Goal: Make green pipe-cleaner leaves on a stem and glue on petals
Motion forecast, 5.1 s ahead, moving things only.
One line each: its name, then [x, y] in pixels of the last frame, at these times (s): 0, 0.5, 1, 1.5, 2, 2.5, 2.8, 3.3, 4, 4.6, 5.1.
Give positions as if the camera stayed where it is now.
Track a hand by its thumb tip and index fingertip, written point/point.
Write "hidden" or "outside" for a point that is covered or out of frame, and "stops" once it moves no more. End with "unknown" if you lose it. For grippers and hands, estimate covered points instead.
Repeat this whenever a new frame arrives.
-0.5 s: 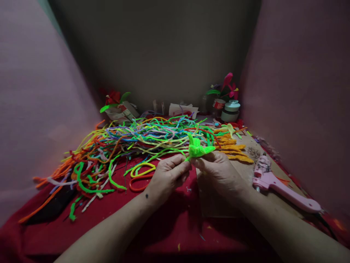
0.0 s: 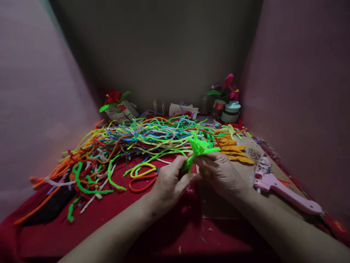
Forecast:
green pipe-cleaner flower on wire stem: [199, 148] [196, 149] [201, 152] [197, 149] [201, 151] [200, 150] [204, 152] [202, 153] [204, 155] [200, 168] [200, 171]
left hand: [195, 171]/[193, 172] [190, 164]/[192, 174] [193, 171]/[196, 181] [191, 161]/[187, 172] [193, 169]/[193, 179] [193, 166]/[191, 179] [195, 172]/[195, 184] [190, 172]/[193, 175] [192, 169]/[195, 187] [187, 150]/[188, 152] [199, 149]/[186, 160]
right hand: [195, 161]/[190, 157] [193, 168]/[189, 156] [197, 165]/[189, 161] [191, 165]/[186, 155] [194, 164]/[193, 156] [193, 163]/[186, 157] [196, 167]/[188, 160] [192, 166]/[186, 158] [191, 169]/[181, 160] [192, 173]/[186, 168] [196, 174]/[189, 173]

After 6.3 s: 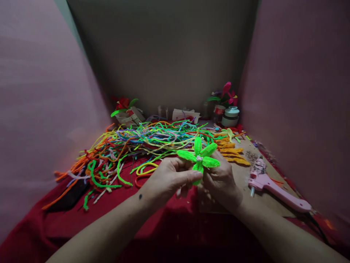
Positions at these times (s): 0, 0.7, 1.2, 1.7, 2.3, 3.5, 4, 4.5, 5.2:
green pipe-cleaner flower on wire stem: [199, 159] [207, 171] [191, 174] [216, 143] [208, 145] [196, 151] [196, 150] [195, 150] [203, 145]
left hand: [203, 174]/[197, 179] [214, 167]/[214, 172] [207, 153]/[207, 156] [197, 154]/[195, 149] [193, 156]/[200, 156] [182, 146]/[180, 166] [191, 158]/[191, 168] [203, 166]/[190, 174] [186, 146]/[187, 151]
right hand: [197, 165]/[194, 169] [196, 168]/[193, 170] [192, 174]/[192, 181] [205, 147]/[199, 151] [196, 151]/[191, 152] [195, 157]/[192, 160] [194, 160]/[193, 160] [197, 158]/[195, 162] [198, 150]/[200, 159]

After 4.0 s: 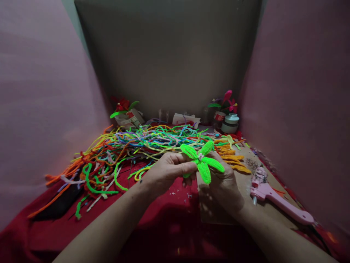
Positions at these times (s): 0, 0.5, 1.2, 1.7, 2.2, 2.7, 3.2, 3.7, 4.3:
green pipe-cleaner flower on wire stem: [200, 157] [200, 157] [207, 152] [205, 154] [201, 150] [200, 154] [193, 151] [195, 153] [197, 152]
left hand: [196, 165]/[196, 176] [208, 174]/[195, 181] [191, 152]/[191, 157] [197, 166]/[199, 168] [198, 161]/[195, 170] [194, 166]/[194, 175] [177, 150]/[180, 153] [188, 161]/[189, 172] [189, 172]/[197, 175]
right hand: [198, 167]/[197, 166] [201, 165]/[199, 169] [203, 157]/[205, 167] [198, 159]/[200, 172] [200, 159]/[200, 171] [196, 163]/[197, 169] [193, 159]/[188, 159] [196, 161]/[191, 158] [197, 160]/[193, 158]

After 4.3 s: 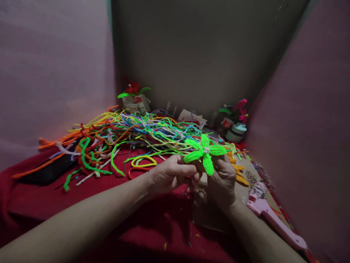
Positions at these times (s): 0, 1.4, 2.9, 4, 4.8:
green pipe-cleaner flower on wire stem: [206, 151] [207, 151] [214, 143] [203, 141] [198, 142]
left hand: [196, 169]/[201, 174] [206, 177]/[196, 185] [195, 163]/[191, 171] [201, 159]/[200, 152] [192, 153]/[189, 158]
right hand: [202, 160]/[199, 157] [204, 159]/[199, 153] [212, 148]/[206, 151] [201, 147]/[198, 146] [194, 151]/[192, 153]

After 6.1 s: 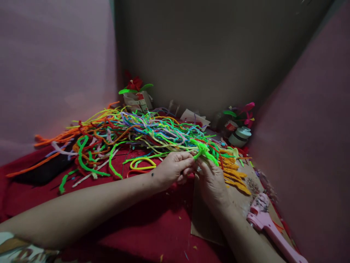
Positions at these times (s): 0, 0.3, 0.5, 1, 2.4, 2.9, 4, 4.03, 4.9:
green pipe-cleaner flower on wire stem: [203, 150] [205, 153] [205, 153] [211, 153] [206, 154] [206, 154] [207, 157] [207, 155] [208, 153]
left hand: [198, 159]/[191, 169] [196, 160]/[195, 164] [196, 163]/[194, 167] [198, 162]/[201, 160] [202, 176]/[199, 183] [202, 178]/[201, 181] [196, 166]/[198, 170] [197, 165]/[197, 171] [199, 160]/[198, 174]

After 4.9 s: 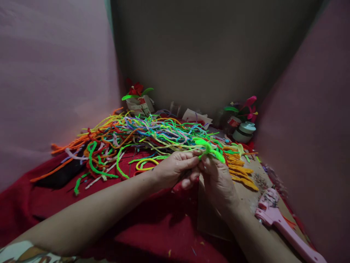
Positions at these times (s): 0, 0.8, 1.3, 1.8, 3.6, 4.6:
green pipe-cleaner flower on wire stem: [208, 150] [213, 146] [212, 147] [208, 151] [209, 152] [201, 156]
pale olive-green pipe cleaner: hidden [185, 150] [185, 150] [193, 150] [194, 152] [192, 159]
left hand: [200, 157]/[200, 171] [176, 154]/[184, 147] [175, 156]/[183, 152] [205, 170]/[205, 167] [195, 158]/[198, 155] [193, 160]/[188, 163]
right hand: [205, 156]/[203, 166] [213, 152]/[207, 150] [210, 153]/[203, 151] unknown

